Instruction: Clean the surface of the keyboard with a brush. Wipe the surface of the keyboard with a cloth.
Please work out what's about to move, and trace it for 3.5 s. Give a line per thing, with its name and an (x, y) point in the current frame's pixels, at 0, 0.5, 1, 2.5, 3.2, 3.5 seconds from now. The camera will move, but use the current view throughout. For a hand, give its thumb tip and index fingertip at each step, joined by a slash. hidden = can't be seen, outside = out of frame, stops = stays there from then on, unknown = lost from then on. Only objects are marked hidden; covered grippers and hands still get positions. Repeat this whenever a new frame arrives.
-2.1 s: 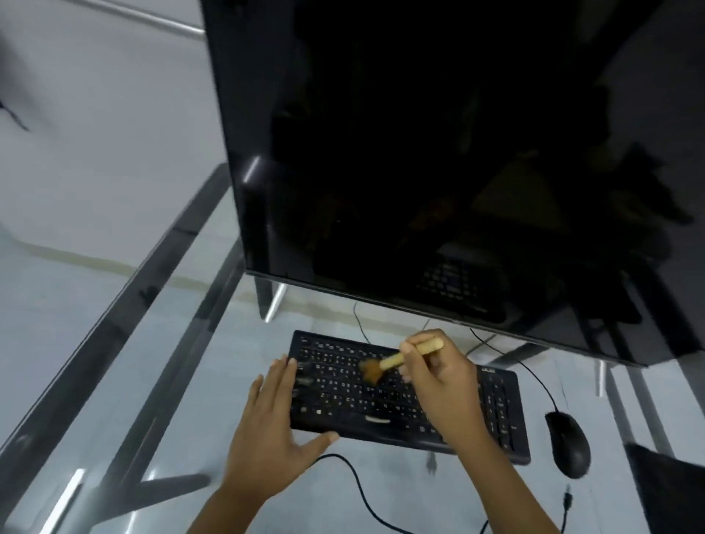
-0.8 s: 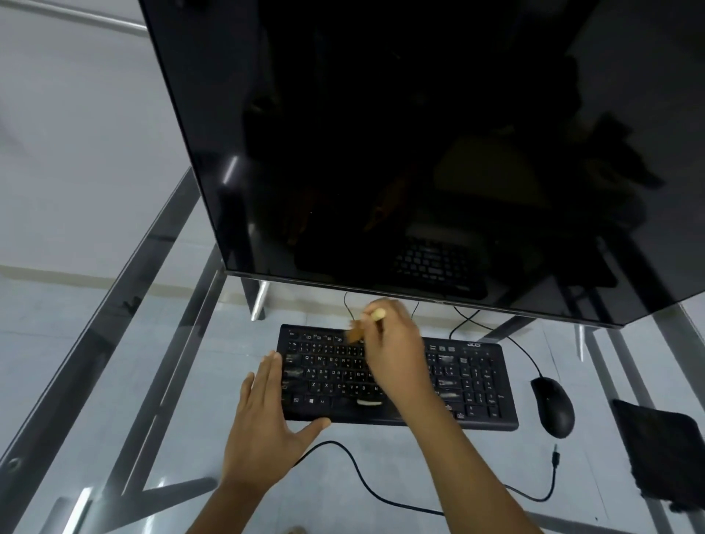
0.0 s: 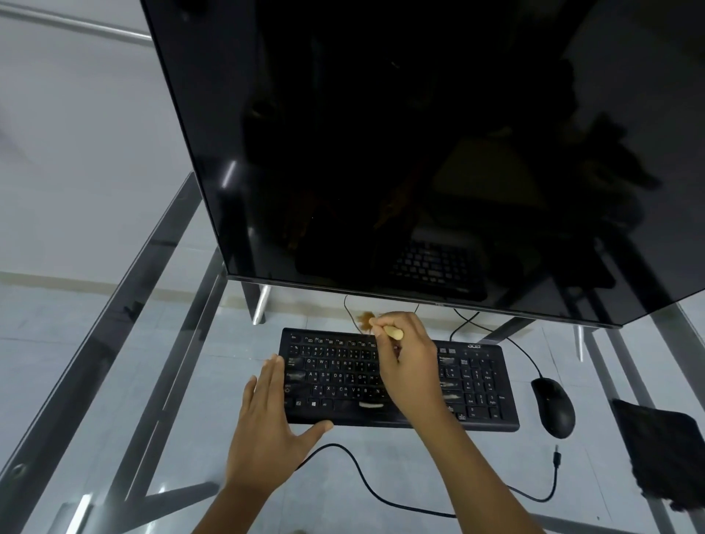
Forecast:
yellow-handled brush: (381, 327) (389, 343) (346, 382) (583, 385) (611, 430) (629, 468)
left hand: (333, 419)/(280, 355) (332, 417)/(279, 354) (332, 426)/(282, 358) (491, 377)/(464, 329) (618, 399)/(599, 358) (665, 422)/(640, 392)
right hand: (379, 327)/(373, 326) (387, 339)/(382, 337) (351, 362)/(350, 365) (597, 401)/(595, 405) (609, 451)/(621, 457) outside

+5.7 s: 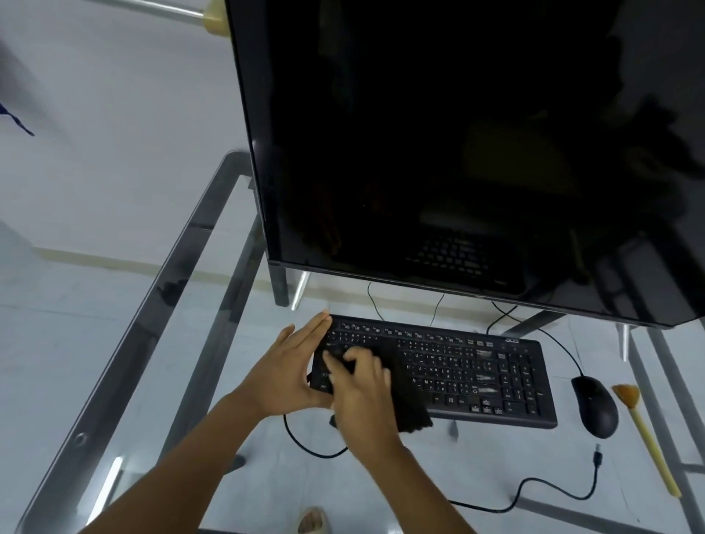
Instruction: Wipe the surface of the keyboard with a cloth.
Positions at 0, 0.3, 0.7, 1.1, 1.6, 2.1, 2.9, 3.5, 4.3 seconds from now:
black cleaning cloth: (386, 388) (400, 390) (415, 395) (451, 404) (386, 384) (364, 366) (375, 352) (367, 368) (413, 402)
right hand: (333, 390)/(329, 352) (351, 378)/(345, 350) (369, 389)/(359, 365) (411, 387)/(406, 361) (341, 359)/(338, 341) (319, 350)/(316, 334) (335, 332)/(329, 319) (321, 387)/(305, 372) (379, 408)/(360, 399)

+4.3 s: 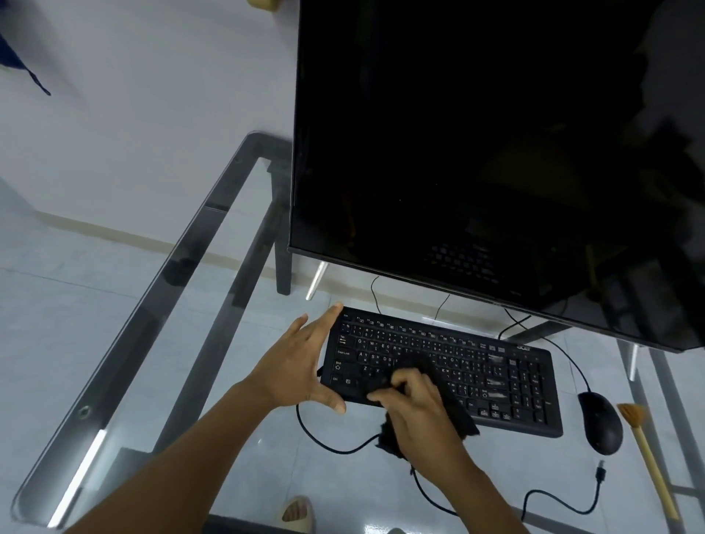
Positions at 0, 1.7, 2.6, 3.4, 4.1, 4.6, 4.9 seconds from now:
black cleaning cloth: (425, 404) (390, 364) (486, 420) (508, 412) (542, 402) (505, 374) (551, 390)
left hand: (355, 408)/(339, 302) (356, 407)/(345, 300) (440, 361)/(436, 326) (434, 366)/(435, 332) (430, 366)/(434, 333) (430, 366)/(431, 334) (436, 366)/(440, 324)
right hand: (390, 408)/(372, 397) (356, 348)/(363, 345) (479, 403)/(474, 367) (473, 398)/(466, 362) (523, 374)/(530, 351) (470, 367)/(461, 333) (532, 369)/(525, 340)

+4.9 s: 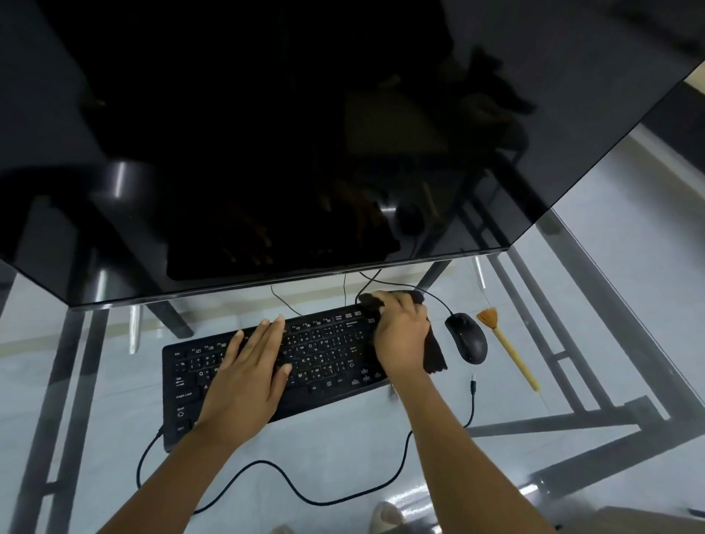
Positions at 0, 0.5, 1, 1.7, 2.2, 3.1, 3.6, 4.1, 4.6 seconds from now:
black cleaning cloth: (410, 330) (411, 336) (420, 339) (431, 380) (407, 388) (432, 375) (404, 346) (410, 339) (313, 355)
left hand: (287, 362)/(279, 317) (301, 368)/(274, 316) (316, 395)/(273, 313) (315, 396)/(274, 312) (314, 421)/(279, 316) (310, 422)/(281, 317) (310, 422)/(281, 317) (247, 402)/(214, 337) (179, 392)/(170, 352)
right hand: (390, 318)/(376, 294) (403, 313)/(404, 296) (405, 327)/(399, 305) (417, 370)/(413, 346) (391, 400)/(366, 375) (427, 354)/(423, 332) (382, 322)/(387, 308) (392, 314)/(396, 298) (269, 347)/(267, 344)

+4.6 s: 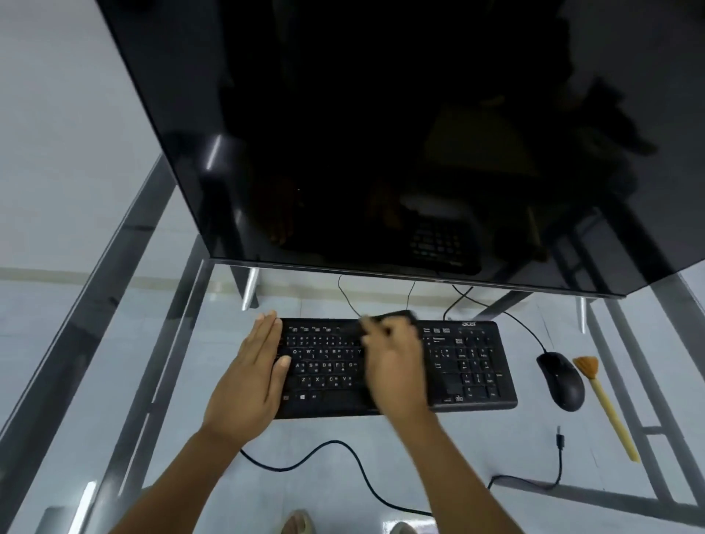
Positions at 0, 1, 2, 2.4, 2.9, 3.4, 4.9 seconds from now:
black cleaning cloth: (403, 355) (380, 346) (406, 388) (414, 377) (348, 347) (336, 381) (332, 377)
left hand: (286, 355)/(280, 317) (275, 346)/(269, 314) stops
right hand: (363, 336)/(360, 332) (353, 319)/(356, 301) (369, 379)/(360, 356) (400, 354)/(404, 332) (318, 320)/(313, 304) (315, 362)/(298, 340) (288, 377)/(274, 365)

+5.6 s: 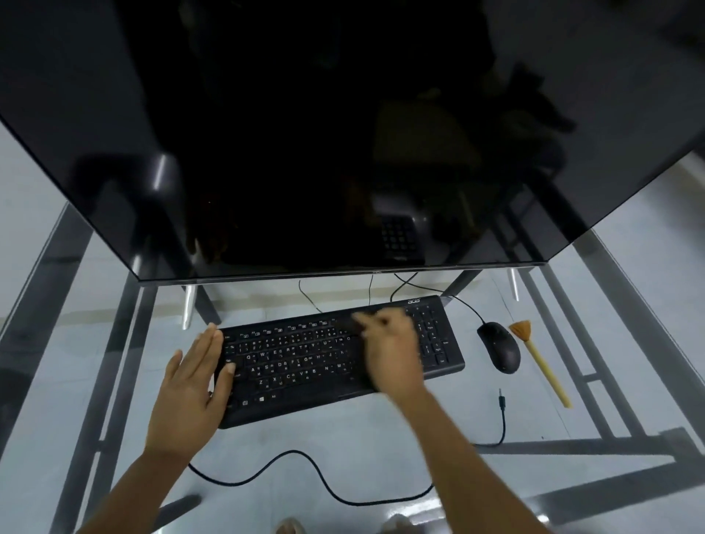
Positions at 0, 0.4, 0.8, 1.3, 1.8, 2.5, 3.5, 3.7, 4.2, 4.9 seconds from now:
black cleaning cloth: (374, 350) (398, 353) (403, 355) (421, 367) (434, 335) (371, 369) (276, 346) (277, 383) (298, 378) (342, 373)
left hand: (230, 366)/(219, 332) (351, 345)/(339, 317) (361, 349)/(348, 317) (364, 350)/(350, 318) (365, 355)/(350, 314) (296, 401)/(244, 340) (265, 403)/(211, 331) (262, 412)/(224, 317) (263, 418)/(226, 318) (349, 360)/(343, 334)
right hand: (374, 331)/(358, 316) (400, 341)/(390, 317) (363, 339)/(377, 338) (419, 358)/(405, 332) (436, 319)/(434, 303) (346, 355)/(330, 333) (277, 331)/(265, 309) (242, 406)/(221, 400) (301, 359)/(290, 341) (362, 362)/(360, 352)

